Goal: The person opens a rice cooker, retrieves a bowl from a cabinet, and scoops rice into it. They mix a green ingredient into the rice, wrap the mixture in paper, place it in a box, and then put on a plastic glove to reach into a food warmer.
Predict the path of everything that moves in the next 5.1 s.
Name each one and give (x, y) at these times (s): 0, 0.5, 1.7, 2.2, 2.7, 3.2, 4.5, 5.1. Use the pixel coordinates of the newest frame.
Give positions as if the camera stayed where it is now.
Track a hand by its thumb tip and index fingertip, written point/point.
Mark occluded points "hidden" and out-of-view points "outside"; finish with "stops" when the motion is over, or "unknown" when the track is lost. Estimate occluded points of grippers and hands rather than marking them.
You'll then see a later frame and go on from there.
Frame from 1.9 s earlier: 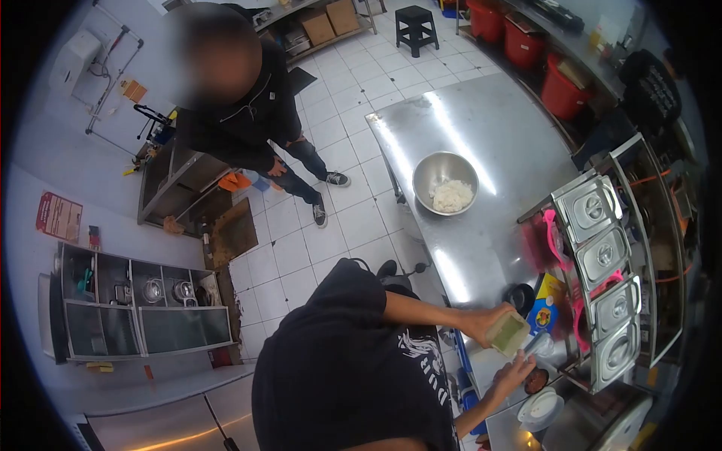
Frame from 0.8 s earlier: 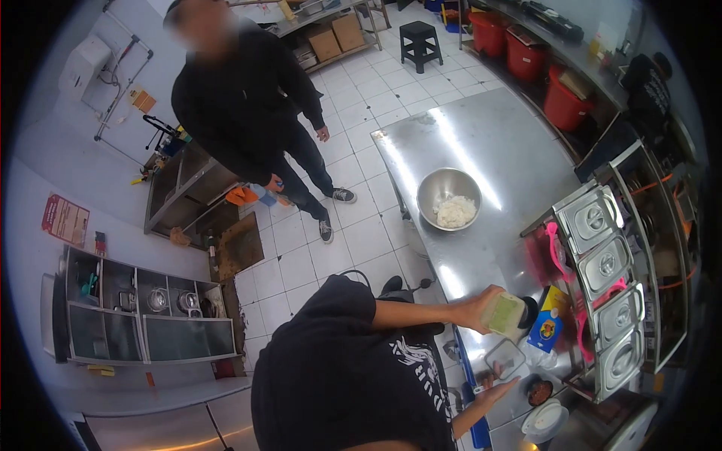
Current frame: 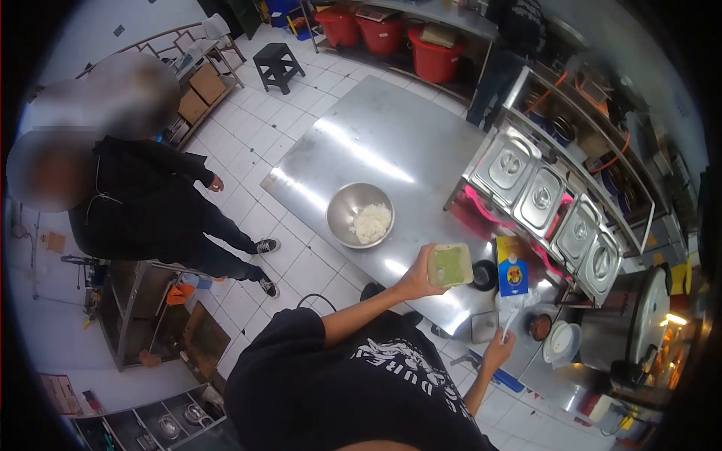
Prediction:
plastic tub of green paste: (450, 265) (431, 256) (432, 242) (431, 238) (423, 227) (409, 226) (357, 212) (332, 211)
white rice paddle: (509, 322) (472, 284) (465, 246) (441, 231) (428, 223) (416, 229) (389, 213) (385, 216)
left hand: (447, 287)/(439, 245) (429, 279)/(417, 235) (429, 268)/(422, 219) (429, 261)/(420, 217) (425, 245)/(407, 210) (411, 248)/(397, 205) (363, 237)/(342, 199) (338, 232)/(314, 199)
right hand: (501, 329)/(507, 331) (471, 301)/(480, 295) (472, 266)/(482, 249) (457, 256)/(454, 240) (448, 250)/(440, 227) (430, 238)/(431, 224) (398, 218)/(397, 208) (396, 218)/(397, 208)

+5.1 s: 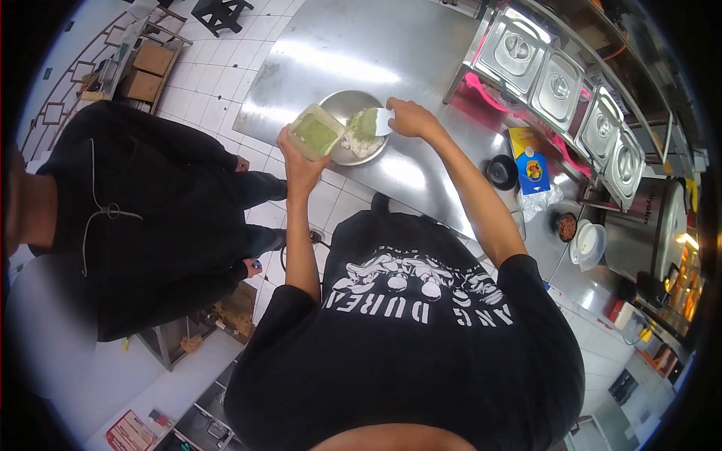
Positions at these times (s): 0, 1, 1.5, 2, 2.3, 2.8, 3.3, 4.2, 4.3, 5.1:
plastic tub of green paste: (316, 132) (319, 128) (319, 131) (426, 143) (431, 147) (429, 156) (409, 152) stops
white rice paddle: (379, 122) (373, 125) (380, 108) (442, 134) (447, 148) (454, 152) (382, 113) (340, 134) (344, 124) (337, 131)
left hand: (329, 153)/(291, 125) (331, 151)/(294, 121) (345, 150)/(298, 126) (433, 166)/(415, 119) (438, 171)/(421, 122) (434, 180)/(417, 137) (398, 190)/(386, 178) (331, 152)/(325, 149) stops
right hand: (392, 122)/(391, 111) (398, 138)/(393, 129) (404, 125)/(406, 114) (459, 147)/(462, 137) (461, 152)/(461, 146) (463, 159)/(460, 157) (395, 123)/(399, 112) (361, 140)/(356, 132) (363, 130)/(359, 122) (357, 137)/(353, 129)

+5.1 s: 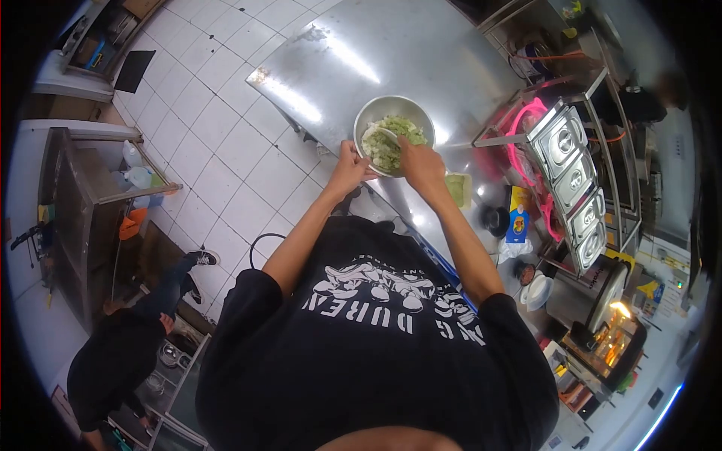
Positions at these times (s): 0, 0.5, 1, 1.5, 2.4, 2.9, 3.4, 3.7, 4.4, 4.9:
white rice paddle: (387, 139) (395, 134) (383, 144) (389, 140) (388, 142) (398, 135) (400, 133) (399, 131) (397, 143) (399, 144)
left hand: (369, 155)/(360, 148) (367, 158)/(358, 151) (371, 162)/(363, 154) (379, 162)/(372, 158) (375, 164)/(373, 165) stops

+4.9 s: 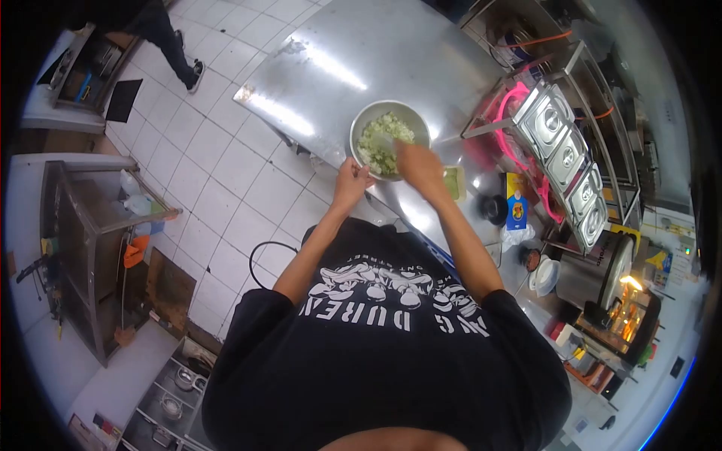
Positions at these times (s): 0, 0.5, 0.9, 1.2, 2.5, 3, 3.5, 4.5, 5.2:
white rice paddle: (387, 143) (392, 134) (373, 145) (375, 145) (391, 143) (389, 139) (395, 132) (392, 141) (396, 158)
right hand: (402, 152)/(400, 144) (407, 147)/(406, 141) (393, 159)/(392, 152) (398, 157)/(397, 150) (404, 154)/(405, 150) (406, 154)/(407, 151) (407, 151)/(407, 148) (406, 156)/(405, 153) (404, 173)/(404, 171)

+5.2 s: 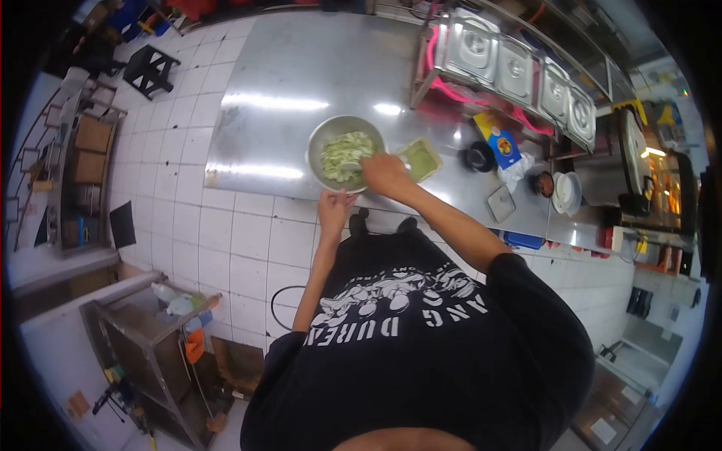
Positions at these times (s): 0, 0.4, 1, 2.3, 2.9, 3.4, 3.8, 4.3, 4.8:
white rice paddle: (353, 165) (360, 152) hidden (359, 121) (344, 134) (348, 134) (351, 136) (353, 135) (359, 130)
steel mixing bowl of rice: (346, 154) (348, 154) (345, 150) (346, 132) stops
small black bowl: (478, 157) (478, 157) (478, 157) (295, 147) (319, 125) (323, 118) (328, 113) (334, 105) (329, 103)
left hand: (343, 188)/(343, 193) (340, 189)/(339, 193) (344, 183)/(338, 186) (316, 139)/(292, 134) (312, 114)/(303, 111) (312, 107)/(310, 105) (312, 104)/(304, 99) (316, 100)/(305, 94) (313, 97)/(303, 92)
right hand: (367, 173)/(368, 171) (370, 166)/(372, 166) (385, 145)/(382, 129) (385, 115)/(380, 108) (354, 135)/(361, 139) (359, 134)/(361, 132) (363, 131)/(366, 131) (368, 131)/(369, 131) (370, 126)/(375, 133)

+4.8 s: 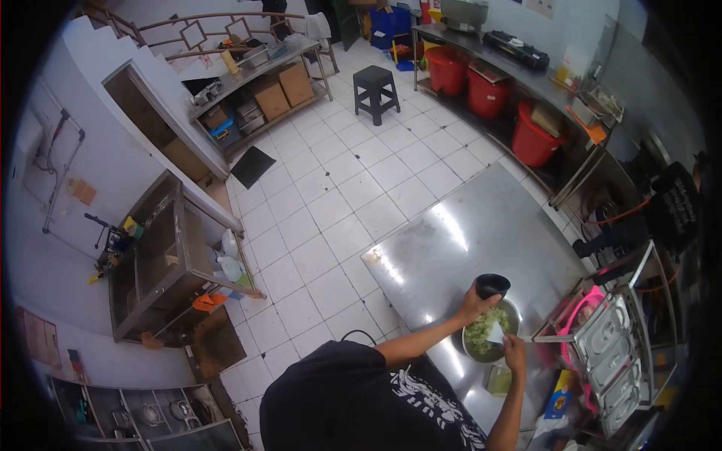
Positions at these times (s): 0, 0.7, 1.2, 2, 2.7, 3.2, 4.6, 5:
white rice paddle: (496, 334) (513, 345) (503, 325) (517, 327) (500, 330) (489, 338) (512, 349) (502, 341)
small black bowl: (491, 288) (482, 298) (479, 318) (488, 311) (478, 297) (480, 300) (486, 319) (491, 329)
left hand: (498, 296)/(493, 281) (478, 316)/(490, 279) (486, 333)/(493, 307) (485, 330)/(489, 292) (492, 313)/(484, 291) (493, 317)/(486, 292) (487, 340)/(499, 307) (496, 347)/(505, 316)
right hand: (505, 339)/(503, 345) (522, 350)/(517, 357) (503, 349)/(510, 338) (514, 357)/(520, 342) (508, 340)/(510, 341) (495, 343)/(493, 342) (507, 373)/(512, 362) (498, 362)/(499, 354)

